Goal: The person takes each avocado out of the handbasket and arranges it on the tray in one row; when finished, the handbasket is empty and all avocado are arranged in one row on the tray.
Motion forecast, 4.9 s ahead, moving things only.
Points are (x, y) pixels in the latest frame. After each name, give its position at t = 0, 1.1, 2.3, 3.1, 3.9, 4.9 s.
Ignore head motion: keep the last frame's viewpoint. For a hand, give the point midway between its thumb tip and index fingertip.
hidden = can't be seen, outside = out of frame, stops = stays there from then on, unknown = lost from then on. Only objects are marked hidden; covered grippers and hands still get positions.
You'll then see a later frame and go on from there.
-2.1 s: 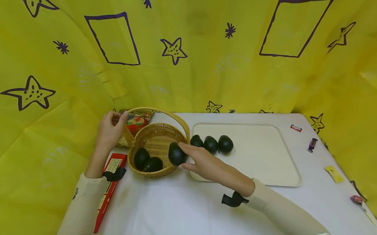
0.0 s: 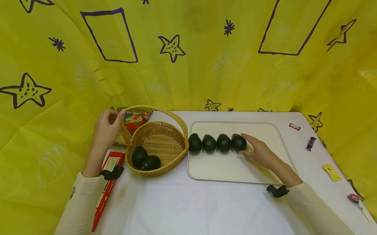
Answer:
dark green avocado: (151, 163) (151, 163) (149, 163) (154, 156) (154, 149) (154, 152)
right hand: (244, 144) (204, 150) (153, 164) (157, 157) (156, 149) (157, 156)

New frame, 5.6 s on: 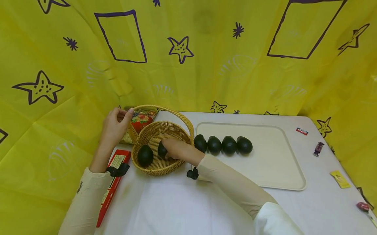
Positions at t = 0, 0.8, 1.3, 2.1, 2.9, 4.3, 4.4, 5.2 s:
dark green avocado: (163, 149) (172, 147) (201, 155) (260, 139) (260, 145) stops
right hand: (167, 154) (174, 147) (206, 156) (265, 140) (265, 145) (249, 141) (242, 143) (178, 155)

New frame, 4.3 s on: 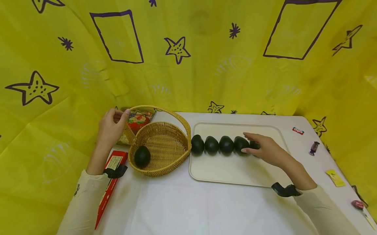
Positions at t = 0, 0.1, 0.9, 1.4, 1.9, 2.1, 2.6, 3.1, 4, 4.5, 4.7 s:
dark green avocado: (142, 157) (142, 157) (142, 157) (142, 157) (142, 156) (141, 156) (139, 155) (140, 155) (139, 157) (144, 150) (147, 146)
right hand: (246, 142) (239, 143) (175, 155) (155, 154) (146, 157) (145, 159) (144, 161) (145, 160) (144, 162) (147, 151) (149, 145)

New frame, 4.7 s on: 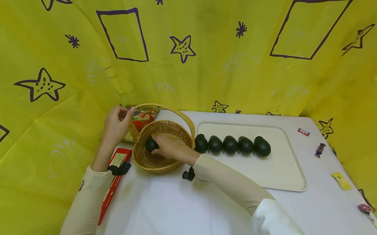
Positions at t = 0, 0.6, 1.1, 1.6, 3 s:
dark green avocado: (151, 144) (166, 146) (199, 151) (255, 135) (277, 146)
right hand: (153, 144) (169, 147) (204, 152) (260, 137) (280, 145)

